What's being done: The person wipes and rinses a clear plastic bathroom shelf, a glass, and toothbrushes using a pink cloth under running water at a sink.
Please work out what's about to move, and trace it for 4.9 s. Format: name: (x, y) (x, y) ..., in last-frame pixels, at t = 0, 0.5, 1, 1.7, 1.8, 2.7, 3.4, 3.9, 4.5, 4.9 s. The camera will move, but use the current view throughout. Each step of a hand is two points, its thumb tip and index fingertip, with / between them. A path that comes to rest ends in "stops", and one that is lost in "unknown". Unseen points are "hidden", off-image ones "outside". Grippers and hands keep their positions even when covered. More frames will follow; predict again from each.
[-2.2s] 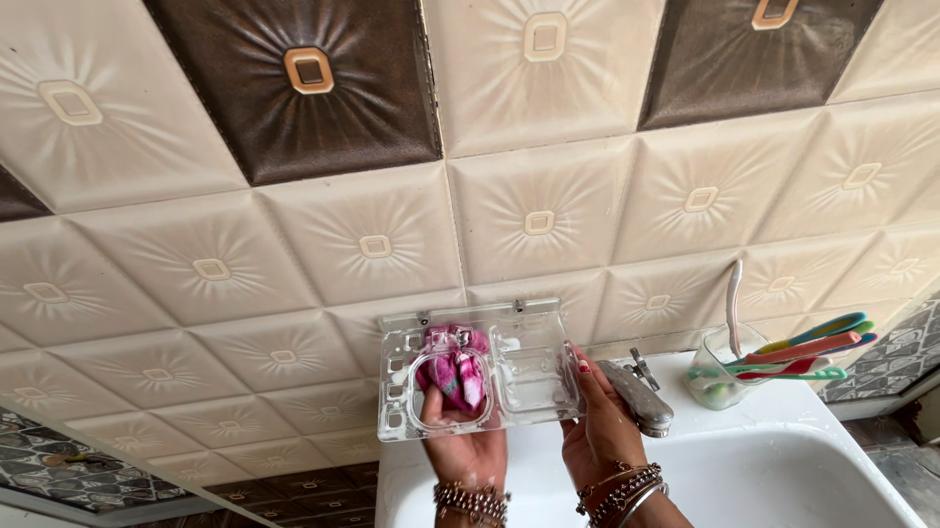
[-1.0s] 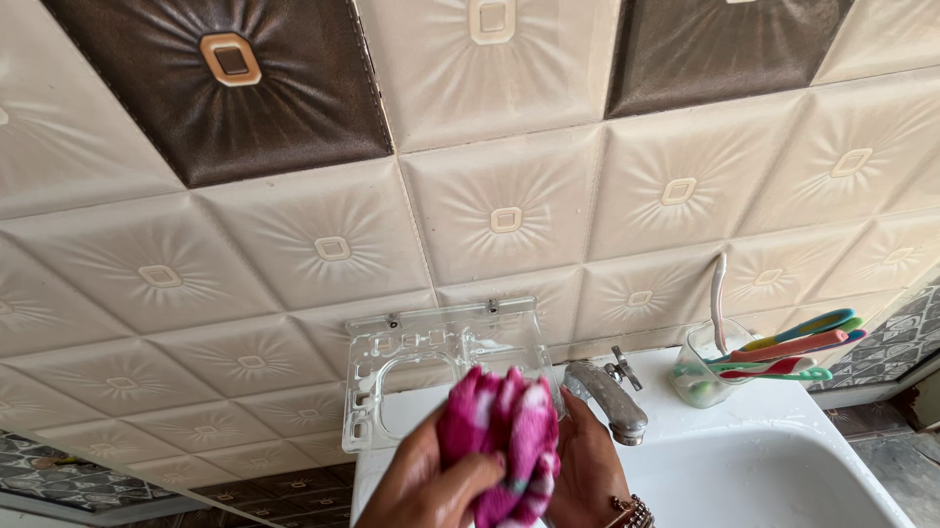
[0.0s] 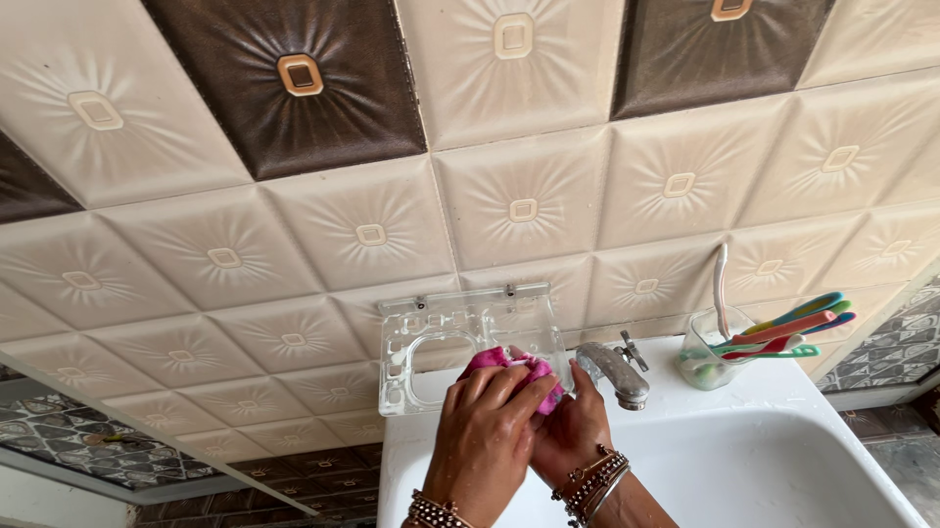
pink and white cloth: (517, 375) (388, 335) (397, 343) (377, 370) (403, 356) (424, 392) (468, 433) (510, 438) (553, 397) (563, 416)
left hand: (525, 426)/(547, 379) (384, 354)/(394, 315) (431, 370)/(424, 322) (360, 376)/(370, 351) (382, 360)/(396, 343) (403, 403)/(421, 380) (441, 427)/(444, 405) (493, 428)/(492, 407) (514, 392)/(542, 375) (554, 410)/(554, 392)
right hand: (570, 360)/(514, 360) (554, 353)/(488, 350) (544, 354)/(495, 354) (511, 374)/(498, 361) (515, 375)/(504, 363) (514, 368)/(497, 352) (506, 365)/(504, 351) (553, 391)/(544, 371) (606, 390)/(596, 365) (632, 402)/(578, 382)

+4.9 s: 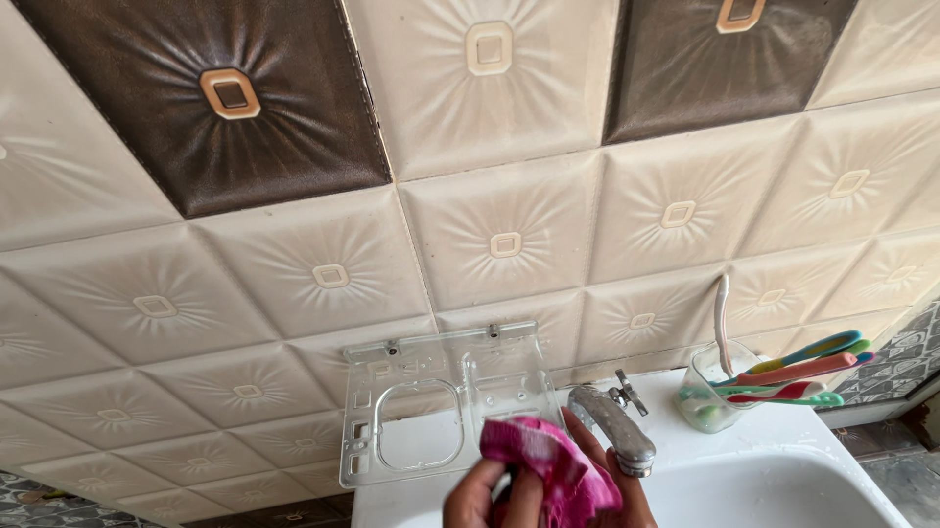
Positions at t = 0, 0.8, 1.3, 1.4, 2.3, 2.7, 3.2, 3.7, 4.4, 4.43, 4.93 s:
pink and white cloth: (549, 466) (496, 375) (489, 356) (505, 354) (512, 395) (504, 392) (507, 402) (543, 416) (481, 402) (478, 387) (462, 387)
left hand: (538, 460)/(538, 437) (480, 409)/(478, 365) (468, 384)/(488, 356) (501, 371)/(522, 335) (475, 387)/(488, 369) (446, 412)/(460, 384) (470, 431)/(462, 388) (545, 434)/(543, 410) (490, 423)/(473, 371) (491, 422)/(473, 368) (491, 433)/(463, 367)
right hand: (626, 443)/(565, 417) (569, 451)/(532, 429) (542, 432)/(509, 403) (541, 421)/(500, 399) (544, 441)/(541, 417) (570, 390)/(542, 365) (569, 413)/(547, 377) (565, 455)/(566, 424) (508, 468)/(477, 450) (507, 466)/(474, 449) (504, 460)/(458, 437)

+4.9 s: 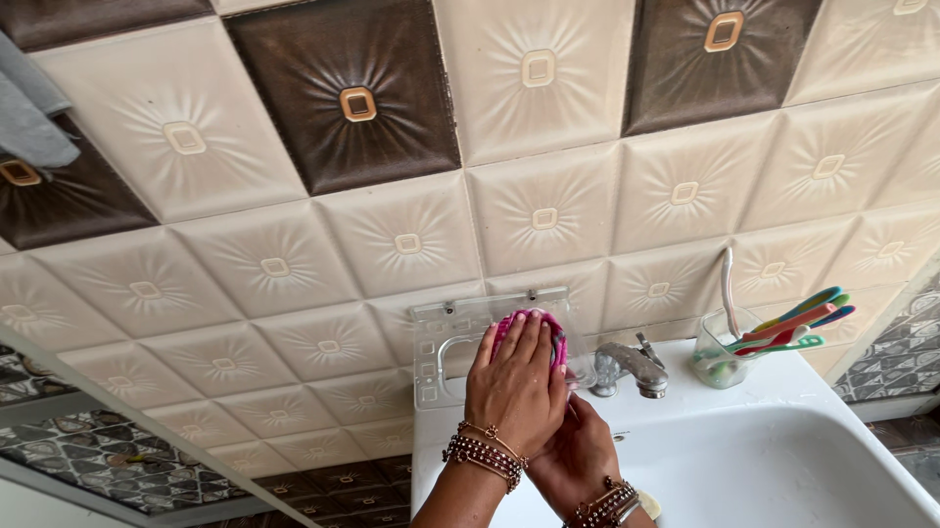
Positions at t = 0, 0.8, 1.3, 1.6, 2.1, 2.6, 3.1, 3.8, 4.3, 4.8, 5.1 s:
pink and white cloth: (535, 334) (688, 338) (617, 376) (670, 349) (669, 448) (652, 440) (667, 464) (672, 434) (682, 430) (719, 448) (718, 399)
metal tap handle: (649, 351) hidden hidden hidden (665, 350) (668, 341) (668, 341) (661, 336) stops
left hand: (558, 367)/(534, 321) (682, 354)/(667, 323) (674, 385)/(630, 351) (703, 403)/(682, 338) (628, 445)/(636, 407) (663, 428)/(648, 408) (639, 418)/(651, 414) (643, 385)/(661, 400) (704, 414)/(700, 406) (734, 458)/(723, 450) (778, 405)/(743, 395)
right hand: (566, 394)/(529, 376) (731, 379)/(719, 355) (678, 398)/(660, 361) (679, 367)/(671, 327) (671, 360)/(660, 337) (659, 428)/(631, 420) (645, 416)/(621, 421) (666, 350)/(655, 312) (653, 337)/(651, 310) (710, 429)/(668, 441) (680, 397)/(655, 404)

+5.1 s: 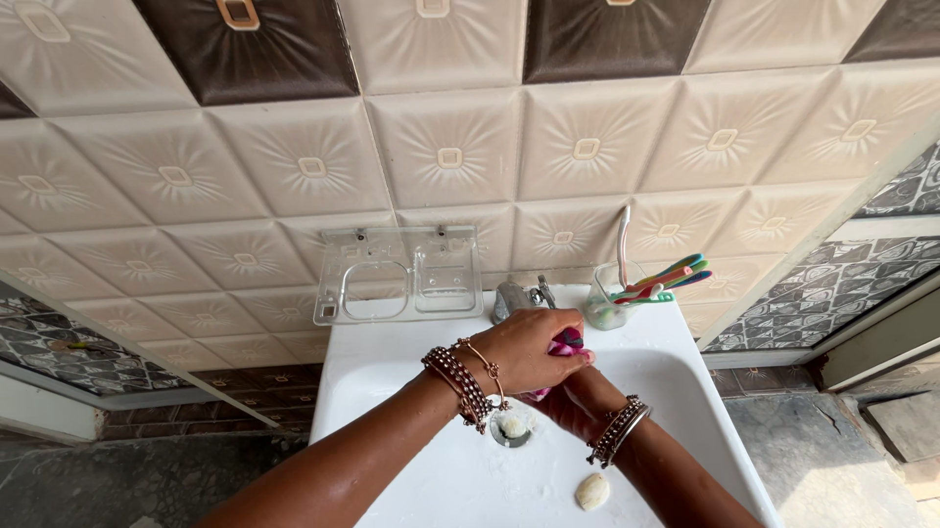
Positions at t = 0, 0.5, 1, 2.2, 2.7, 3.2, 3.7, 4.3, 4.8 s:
pink and white cloth: (562, 349) (453, 248) (438, 247) (349, 246) (461, 254) (454, 259) (463, 258) (460, 253) (426, 262)
left hand: (593, 359)/(575, 347) (453, 267)/(457, 220) (442, 265)/(452, 239) (360, 268)/(335, 227) (447, 263)/(466, 225) (441, 265)/(459, 238) (457, 275)/(468, 227) (467, 292)/(480, 250) (421, 289)/(446, 252)
right hand: (540, 345)/(521, 349) (482, 264)/(480, 259) (481, 254)/(484, 249) (466, 247)/(484, 251) (481, 266)/(482, 240) (479, 258)/(483, 243) (485, 260)/(490, 254) stops

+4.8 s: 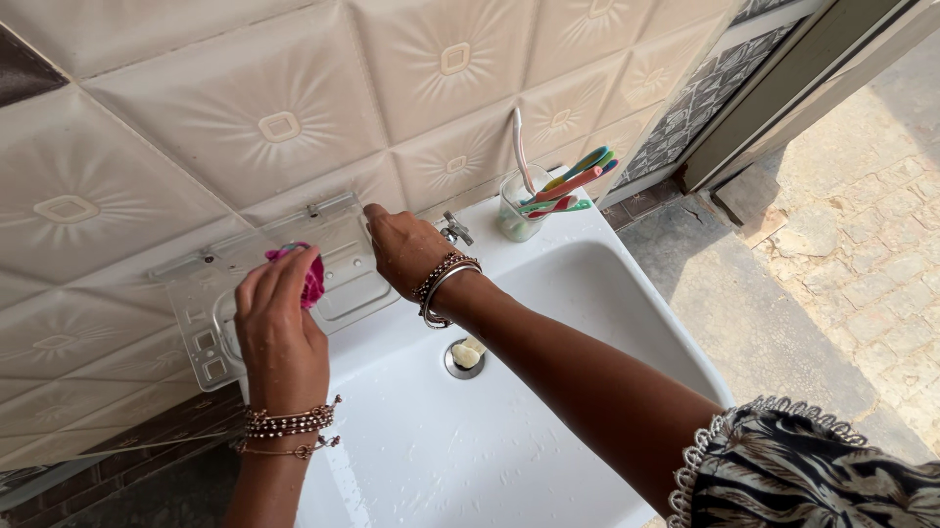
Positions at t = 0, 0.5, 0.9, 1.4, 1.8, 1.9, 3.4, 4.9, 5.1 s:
pink and white cloth: (301, 273) (289, 259) (313, 288) (337, 276) (263, 338) (273, 328) (339, 297) (405, 313) (372, 317)
left hand: (310, 305)/(322, 251) (294, 282)/(307, 235) (375, 321)/(363, 264) (361, 306)/(345, 259) (306, 368)/(308, 315) (310, 358)/(307, 309) (283, 314)/(309, 266) (363, 298)/(377, 275) (335, 303)/(345, 280)
right hand: (380, 234)/(378, 220) (360, 236)/(376, 220) (342, 222)/(379, 231) (370, 238)/(376, 219) (362, 260)/(373, 213) (363, 258)/(373, 213) (354, 283)/(331, 270) (379, 255)/(351, 255) (380, 253)/(355, 262)

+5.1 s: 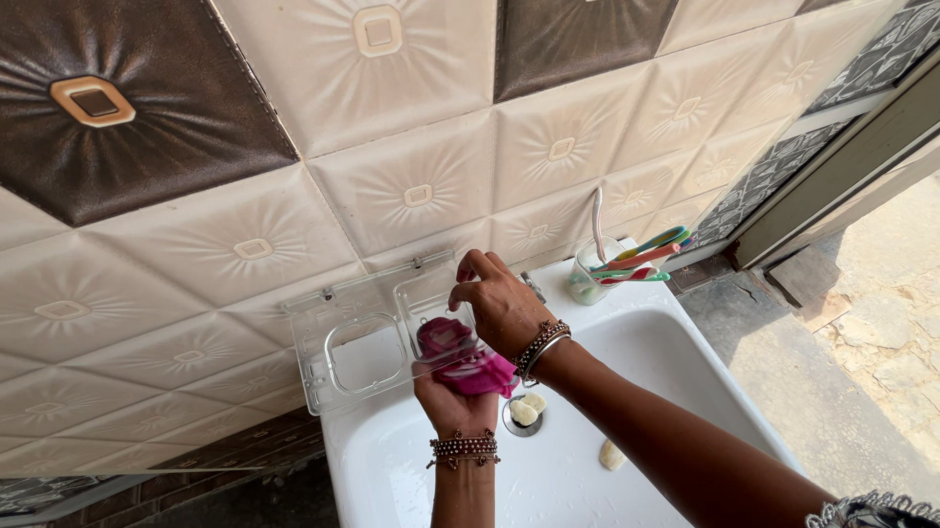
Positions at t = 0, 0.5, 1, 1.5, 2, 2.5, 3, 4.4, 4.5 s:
pink and white cloth: (463, 359) (461, 371) (412, 328) (441, 308) (429, 300) (434, 291) (405, 295) (395, 299) (399, 300)
left hand: (431, 343)/(441, 322) (429, 372)/(437, 339) (356, 316)/(368, 288) (437, 330)/(439, 292) (439, 322)/(441, 294) (432, 290)/(430, 278) (406, 293)/(397, 293) (406, 300)/(370, 292) (410, 304)/(373, 292)
right hand: (481, 300)/(458, 307) (482, 301)/(461, 314) (487, 296)/(452, 281) (477, 295)/(451, 281) (480, 297)/(448, 278) (476, 298)/(448, 280) (444, 340)/(423, 298) (449, 353)/(439, 294) (448, 349)/(438, 293)

